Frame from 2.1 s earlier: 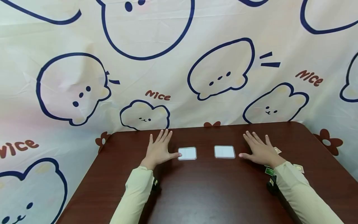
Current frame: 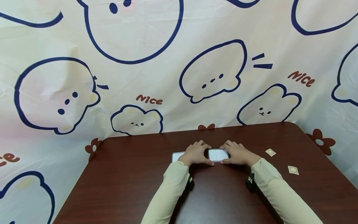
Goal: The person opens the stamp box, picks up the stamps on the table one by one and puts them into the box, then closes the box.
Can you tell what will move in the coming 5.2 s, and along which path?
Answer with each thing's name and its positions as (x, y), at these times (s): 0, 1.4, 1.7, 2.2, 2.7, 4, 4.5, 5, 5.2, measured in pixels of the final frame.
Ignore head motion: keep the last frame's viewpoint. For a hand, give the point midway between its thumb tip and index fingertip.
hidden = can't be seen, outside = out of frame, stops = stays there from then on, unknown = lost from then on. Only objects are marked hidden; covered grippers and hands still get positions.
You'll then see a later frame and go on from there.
clear plastic box lid: (218, 155) (219, 159) (221, 168) (222, 178) (223, 181) (208, 183) stops
left hand: (209, 156) (208, 155) (208, 155) (208, 155) (208, 154) (173, 153) (172, 157) stops
right hand: (216, 155) (219, 161) (220, 168) (221, 177) (222, 178) (191, 160) (185, 158) stops

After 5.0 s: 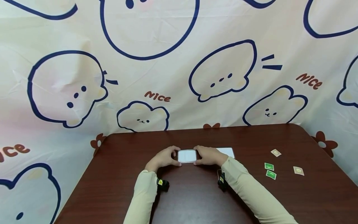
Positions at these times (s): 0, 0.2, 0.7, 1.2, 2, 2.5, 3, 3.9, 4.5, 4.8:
clear plastic box lid: (187, 156) (187, 156) (186, 155) (187, 155) (189, 166) (188, 178) (188, 180) (190, 180) (190, 180) hidden
left hand: (177, 158) (177, 158) (177, 157) (177, 158) (177, 156) (177, 155) (177, 155) (191, 147) (212, 149) (215, 151)
right hand: (190, 156) (189, 155) (189, 155) (189, 154) (192, 166) (191, 177) (192, 180) (221, 162) (256, 162) (267, 169)

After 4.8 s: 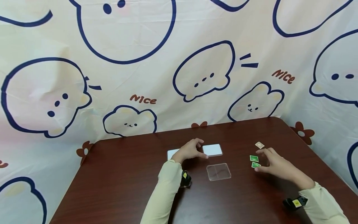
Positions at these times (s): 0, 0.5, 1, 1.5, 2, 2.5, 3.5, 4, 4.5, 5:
green stamp: (256, 166) (256, 166) (256, 165) (256, 166) (254, 165) (240, 156) (212, 149) stops
right hand: (251, 161) (256, 167) (252, 167) (252, 168) (250, 166) (235, 157) (208, 148) (205, 148) (211, 145) (230, 145)

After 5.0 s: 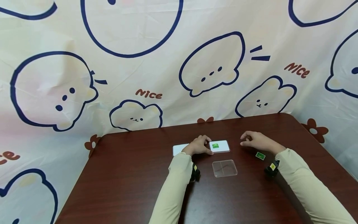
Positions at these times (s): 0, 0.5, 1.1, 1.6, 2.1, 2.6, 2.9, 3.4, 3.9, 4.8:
green stamp: (260, 156) (260, 156) (261, 155) (260, 156) (260, 156) (259, 156) (254, 156) (253, 156) (252, 157) (236, 148)
right hand: (237, 142) (253, 150) (259, 158) (259, 158) (259, 158) (258, 157) (253, 156) (250, 158) (250, 158) (235, 148)

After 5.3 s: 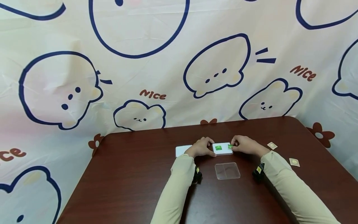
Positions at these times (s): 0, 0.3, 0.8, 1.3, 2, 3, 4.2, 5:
left hand: (212, 149) (212, 150) (212, 149) (212, 149) (205, 143) (176, 144) (176, 151) (175, 152)
right hand: (228, 147) (227, 146) (225, 147) (225, 146) (240, 142) (265, 145) (266, 147) (268, 147)

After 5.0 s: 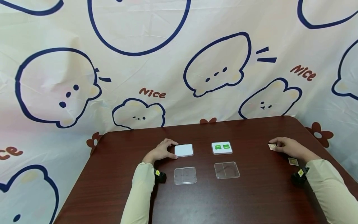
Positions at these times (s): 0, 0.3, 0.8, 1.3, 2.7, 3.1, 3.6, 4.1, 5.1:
beige stamp: (272, 146) (273, 147) (274, 148) (275, 149) (275, 150) (271, 148) (256, 142) (237, 139) (203, 145)
right hand: (267, 146) (269, 147) (269, 148) (269, 149) (271, 151) (267, 149) (252, 142) (234, 139) (200, 145)

